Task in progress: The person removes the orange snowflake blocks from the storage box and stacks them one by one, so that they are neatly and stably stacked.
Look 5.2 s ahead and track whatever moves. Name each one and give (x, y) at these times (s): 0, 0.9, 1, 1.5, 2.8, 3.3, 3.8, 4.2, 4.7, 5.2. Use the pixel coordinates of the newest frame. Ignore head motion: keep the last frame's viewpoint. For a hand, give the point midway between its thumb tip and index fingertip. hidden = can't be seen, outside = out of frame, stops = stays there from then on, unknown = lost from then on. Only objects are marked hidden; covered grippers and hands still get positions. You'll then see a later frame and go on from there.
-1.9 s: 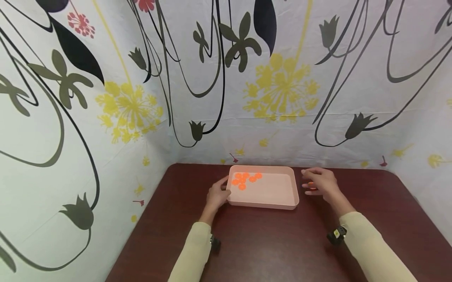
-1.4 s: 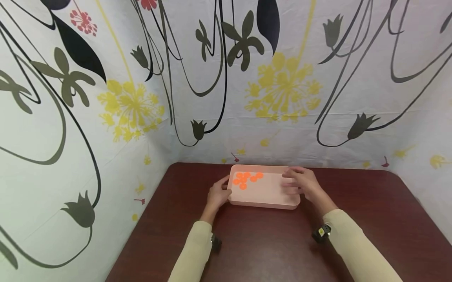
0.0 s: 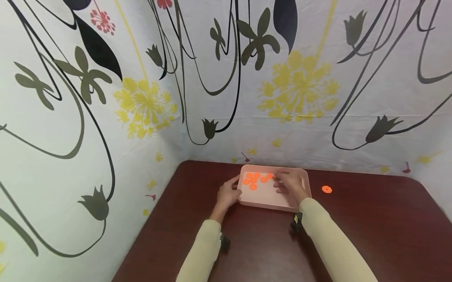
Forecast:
orange snowflake block: (270, 176) (270, 177) (270, 177) (270, 177) (273, 178) (272, 178) (271, 179) (272, 178) (276, 174) (302, 173)
right hand: (281, 174) (276, 178) (276, 178) (276, 178) (276, 179) (276, 178) (278, 178) (280, 176) (284, 173) (309, 171)

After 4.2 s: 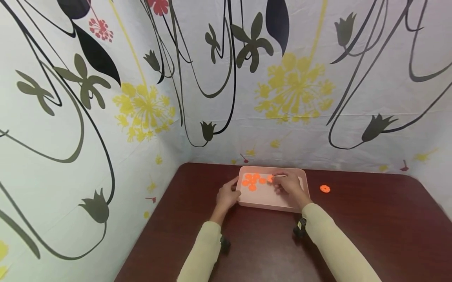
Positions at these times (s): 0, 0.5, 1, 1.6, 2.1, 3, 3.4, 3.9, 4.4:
orange snowflake block: (270, 179) (274, 175) (300, 173) (326, 180) (326, 186) stops
right hand: (278, 176) (281, 173) (306, 171) (334, 179) (334, 185) (334, 187) (334, 188) (334, 186) (319, 169)

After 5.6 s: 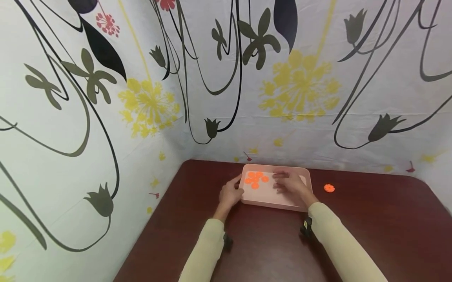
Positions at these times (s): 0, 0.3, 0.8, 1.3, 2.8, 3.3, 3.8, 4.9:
orange snowflake block: (265, 179) (265, 179) (265, 179) (265, 179) (267, 181) (267, 181) (268, 180) (279, 174)
right hand: (279, 175) (275, 176) (272, 177) (270, 180) (270, 182) (271, 182) (273, 179) (285, 172)

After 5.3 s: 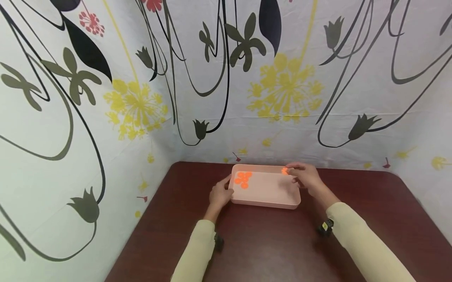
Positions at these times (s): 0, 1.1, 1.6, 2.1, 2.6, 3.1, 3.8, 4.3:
orange snowflake block: (285, 171) (316, 182) stops
right hand: (291, 169) (324, 182) (323, 182) (323, 183) (322, 184) (322, 179) (295, 168) (274, 174)

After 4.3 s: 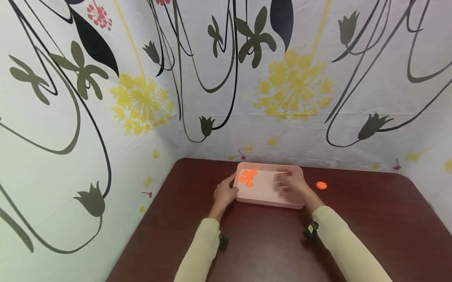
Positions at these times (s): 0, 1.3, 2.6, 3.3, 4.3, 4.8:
right hand: (280, 173) (260, 174) (259, 174) (259, 174) (261, 176) (263, 175)

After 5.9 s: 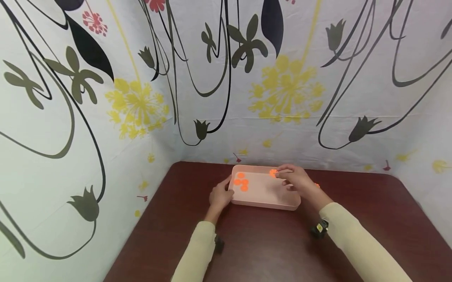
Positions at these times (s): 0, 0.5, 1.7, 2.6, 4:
orange snowflake block: (273, 173) (300, 172) (316, 184) (315, 185) hidden
right hand: (280, 173) (306, 172) (323, 184) (322, 185) (300, 164)

